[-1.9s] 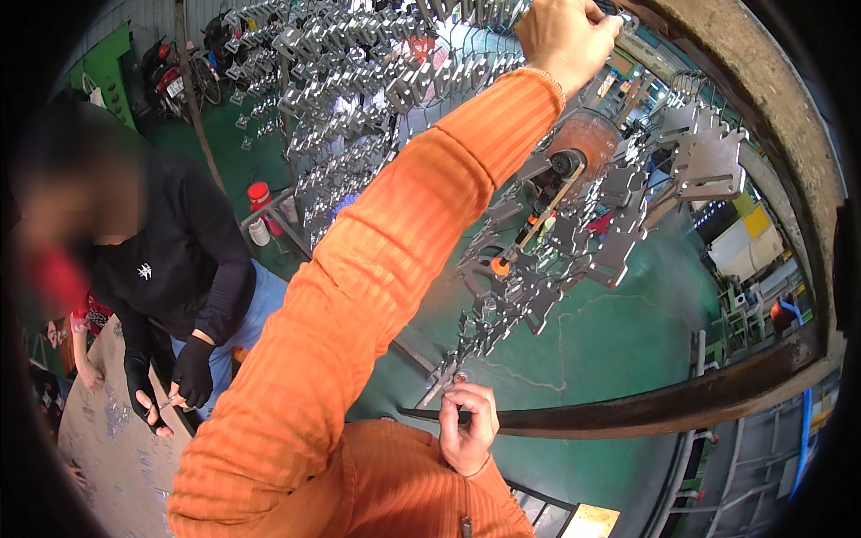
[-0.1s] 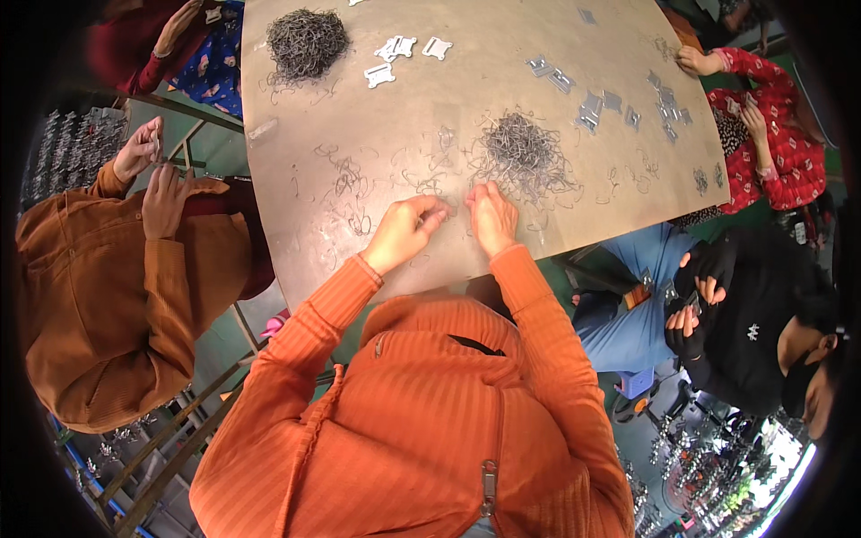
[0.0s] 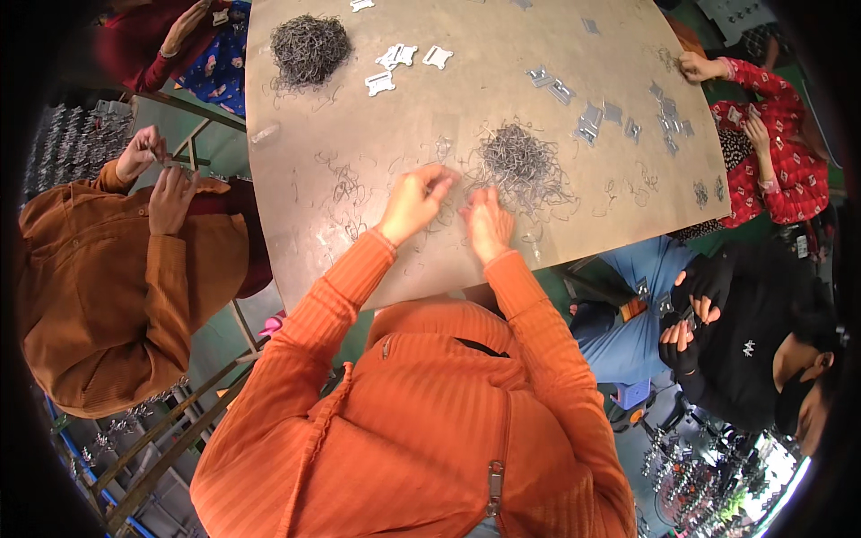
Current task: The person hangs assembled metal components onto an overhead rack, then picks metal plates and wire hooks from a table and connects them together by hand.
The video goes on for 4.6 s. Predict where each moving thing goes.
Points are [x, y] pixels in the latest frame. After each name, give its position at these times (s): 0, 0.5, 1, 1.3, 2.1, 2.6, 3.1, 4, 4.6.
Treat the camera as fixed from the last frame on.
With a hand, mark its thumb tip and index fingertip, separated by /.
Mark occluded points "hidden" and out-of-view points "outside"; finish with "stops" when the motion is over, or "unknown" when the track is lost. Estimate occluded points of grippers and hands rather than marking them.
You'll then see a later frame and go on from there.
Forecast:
slotted metal plate: [540, 77] [552, 71] [515, 84] [491, 94] [566, 136] [626, 123] [597, 144] [529, 78] hidden
slotted metal plate: [561, 90] [561, 90] [561, 90] [561, 90] [561, 90] [566, 105] [548, 107] [514, 82] [524, 122]
bent wire hook: hidden [510, 206] [544, 201] [563, 168] [575, 149] [622, 143] [586, 156] hidden hidden
left hand: [448, 184]/[453, 180] [543, 96]/[544, 83] [492, 88]/[507, 78] [464, 95]/[466, 84] [526, 158]/[527, 138] [571, 111]/[568, 88] [542, 105]/[538, 92] [508, 92]/[501, 69] [512, 123]/[508, 112]
right hand: [467, 207]/[474, 201] [508, 207]/[506, 206] [546, 201]/[543, 201] [568, 165]/[563, 167] [583, 137]/[576, 141] [626, 148]/[627, 148] [581, 159]/[582, 162] [558, 152]/[562, 152] [563, 149]/[562, 144]

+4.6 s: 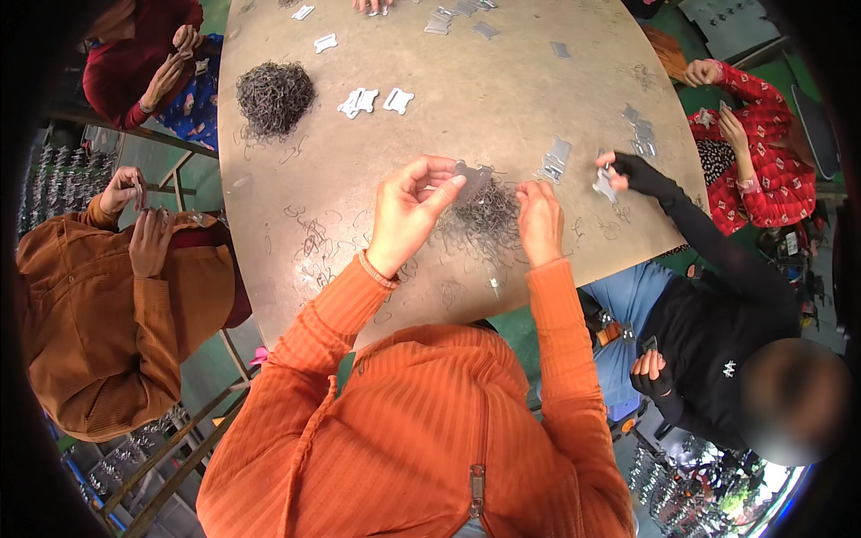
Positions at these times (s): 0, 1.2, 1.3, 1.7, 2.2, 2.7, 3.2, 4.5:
slotted metal plate: hidden hidden hidden hidden [493, 140] [463, 217] hidden [373, 218]
slotted metal plate: [471, 182] [477, 208] [486, 199] [507, 179] [510, 160] [489, 208] [453, 253] [385, 201]
slotted metal plate: [398, 101] [398, 101] [398, 101] [398, 101] [397, 110] [397, 117] [387, 142] [384, 153]
bent wire hook: [518, 188] [500, 197] [509, 183] [520, 172] [536, 154] [515, 197] [477, 234] hidden
left hand: [459, 183]/[456, 170] [489, 211]/[487, 199] [494, 206]/[490, 192] [507, 191]/[511, 178] [400, 112]/[420, 92] [386, 119]/[396, 103] [384, 143]/[376, 119] [377, 164]/[368, 131]
right hand: [524, 191]/[523, 186] [511, 193]/[510, 195] [516, 188]/[517, 187] [523, 175]/[531, 173] [535, 164]/[546, 163] [511, 205]/[523, 203] [468, 245]/[479, 245] [440, 208]/[447, 204]

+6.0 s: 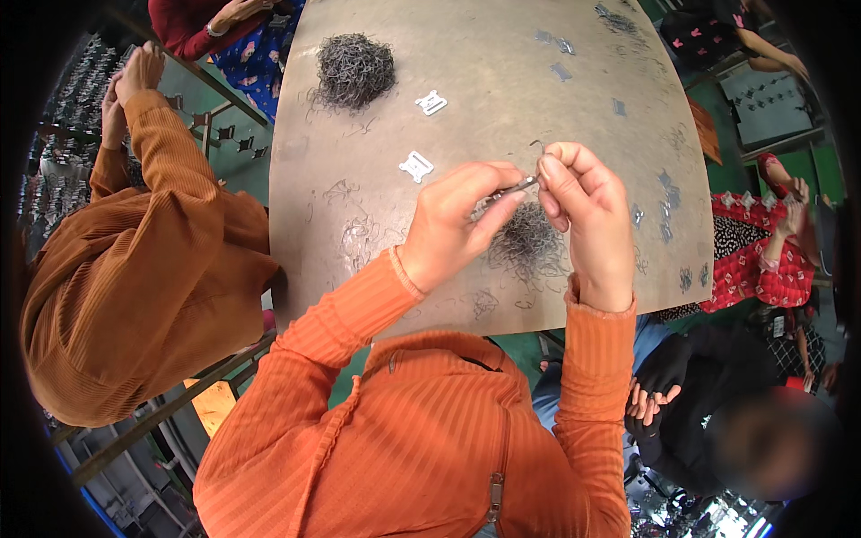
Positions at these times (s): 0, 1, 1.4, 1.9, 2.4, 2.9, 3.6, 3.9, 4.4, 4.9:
slotted metal plate: hidden hidden hidden [489, 213] [471, 210] [533, 261] [614, 335] [650, 367] [622, 400] hidden
slotted metal plate: hidden [493, 226] [502, 242] [504, 203] [483, 197] [555, 254] [640, 336] [654, 383] [622, 409] hidden
slotted metal plate: [511, 190] [514, 211] [523, 223] [528, 180] [501, 171] [581, 242] [667, 340] [666, 401] [626, 424] hidden
slotted metal plate: [416, 167] [493, 130] [535, 163] [554, 112] [523, 107] [578, 213] [715, 371] [709, 436] [641, 448] [579, 424]
slotted metal plate: hidden hidden hidden hidden hidden hidden [641, 267] [598, 225] [592, 203] [603, 394]
bent wire hook: [537, 159] [543, 183] [553, 200] [541, 158] [513, 153] hidden hidden hidden hidden hidden
bent wire hook: hidden hidden hidden hidden [485, 243] [618, 234] [729, 336] [703, 385] [669, 433] [591, 425]
left hand: [510, 197]/[516, 181] [511, 121]/[517, 106] [559, 169]/[567, 134] [563, 131]/[559, 109] [525, 126]/[524, 100] [572, 219]/[577, 197] [645, 222]/[648, 218] [594, 221]/[594, 207] [580, 213]/[584, 205] [604, 406]/[607, 396]
right hand: [543, 159]/[539, 164] [550, 191]/[544, 189] [555, 210]/[551, 202] [501, 245]/[501, 244] [483, 244]/[494, 248] [628, 235]/[618, 232] [727, 350]/[729, 344] [720, 455]/[707, 450] [647, 464]/[642, 462] [579, 429]/[581, 432]

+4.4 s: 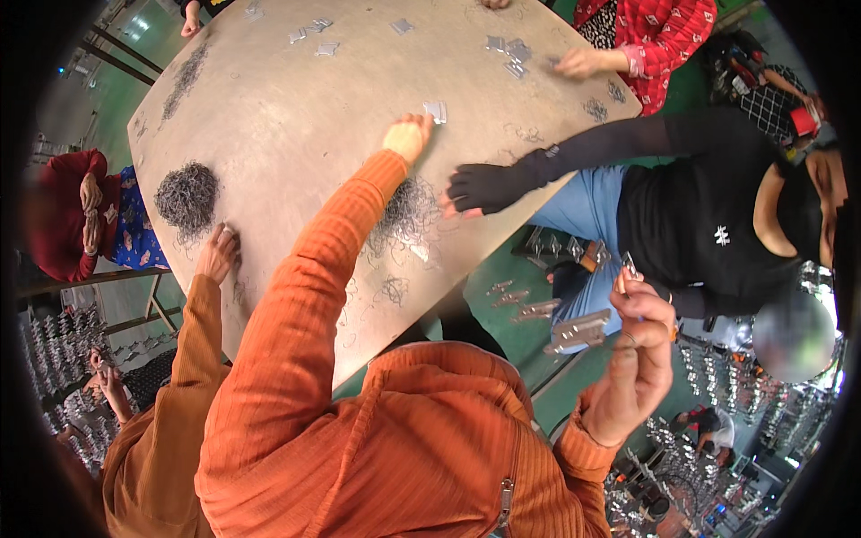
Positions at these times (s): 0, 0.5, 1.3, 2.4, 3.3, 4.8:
slotted metal plate: [579, 331] [508, 338] hidden hidden hidden hidden
slotted metal plate: [428, 118] [510, 289] [465, 361] hidden hidden [450, 337]
bent wire hook: [623, 280] [530, 330] hidden hidden hidden hidden
bent wire hook: hidden hidden hidden hidden [368, 261] [466, 341]
left hand: [424, 136]/[423, 127] [510, 303]/[507, 289] [455, 369]/[461, 363] unknown
right hand: [613, 346]/[614, 343] [517, 344]/[526, 344] [477, 291]/[480, 279] [386, 219]/[384, 212] [373, 260]/[370, 256] [469, 340]/[470, 341]

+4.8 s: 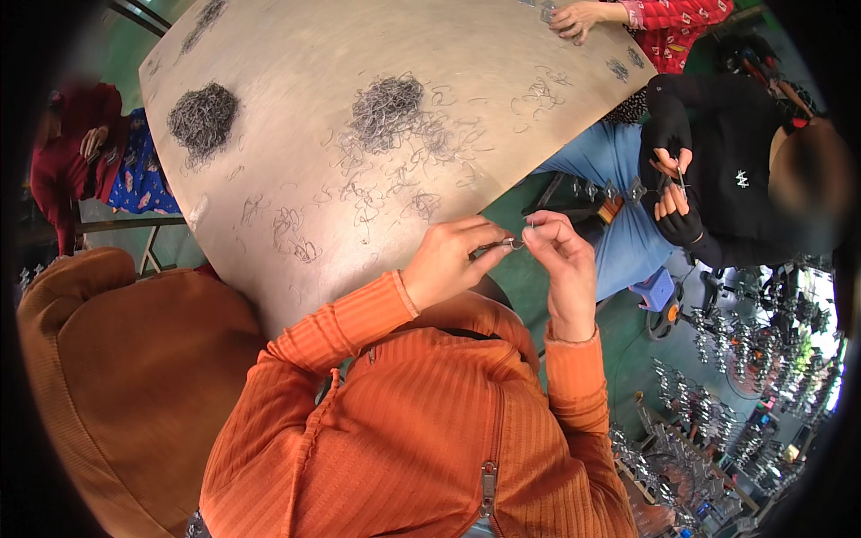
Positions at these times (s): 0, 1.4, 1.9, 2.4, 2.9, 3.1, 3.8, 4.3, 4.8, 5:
slotted metal plate: [495, 245] [547, 247] [550, 260] [544, 216] hidden hidden hidden hidden hidden hidden
slotted metal plate: hidden outside outside [544, 184] [534, 202] [534, 210] [515, 232] [505, 244] [515, 216] [511, 207]
bent wire hook: [521, 238] hidden hidden [555, 219] [540, 229] [538, 235] hidden hidden hidden hidden
bent wire hook: hidden hidden hidden hidden hidden hidden hidden [441, 101] [521, 144] [539, 192]
left hand: [501, 252]/[504, 241] outside [403, 0]/outside [539, 190]/[546, 172] [528, 208]/[535, 188] [525, 213]/[534, 194] [518, 233]/[532, 220] [508, 249]/[518, 238] [512, 227]/[521, 213] [516, 216]/[522, 202]
right hand: [525, 236]/[524, 239] [559, 227]/[565, 225] [557, 234]/[563, 232] [551, 226]/[557, 223] [538, 234]/[545, 233] [536, 240]/[542, 239] [538, 235]/[542, 225] [448, 106]/[449, 102] [524, 147]/[528, 138] [551, 194]/[563, 186]

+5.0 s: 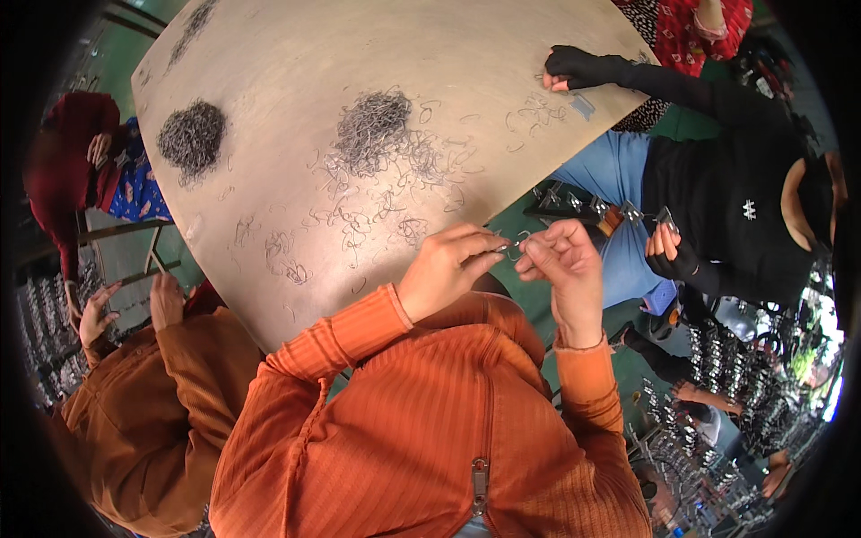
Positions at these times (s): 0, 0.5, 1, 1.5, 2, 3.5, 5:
slotted metal plate: [492, 250] [508, 234] [519, 222] [534, 236] hidden [535, 286] hidden
slotted metal plate: hidden hidden hidden outside outside outside [552, 310]
bent wire hook: [521, 239] [529, 224] [533, 224] hidden hidden hidden hidden
left hand: [497, 260]/[504, 245] [506, 241]/[515, 227] [506, 218]/[512, 203] [331, 15]/[332, 14] outside outside [539, 283]/[542, 267]
right hand: [534, 242]/[547, 234] [540, 230]/[552, 232] [539, 232]/[551, 234] [555, 253]/[568, 248] [563, 275]/[574, 267] [555, 290]/[566, 289] [542, 298]/[552, 296]

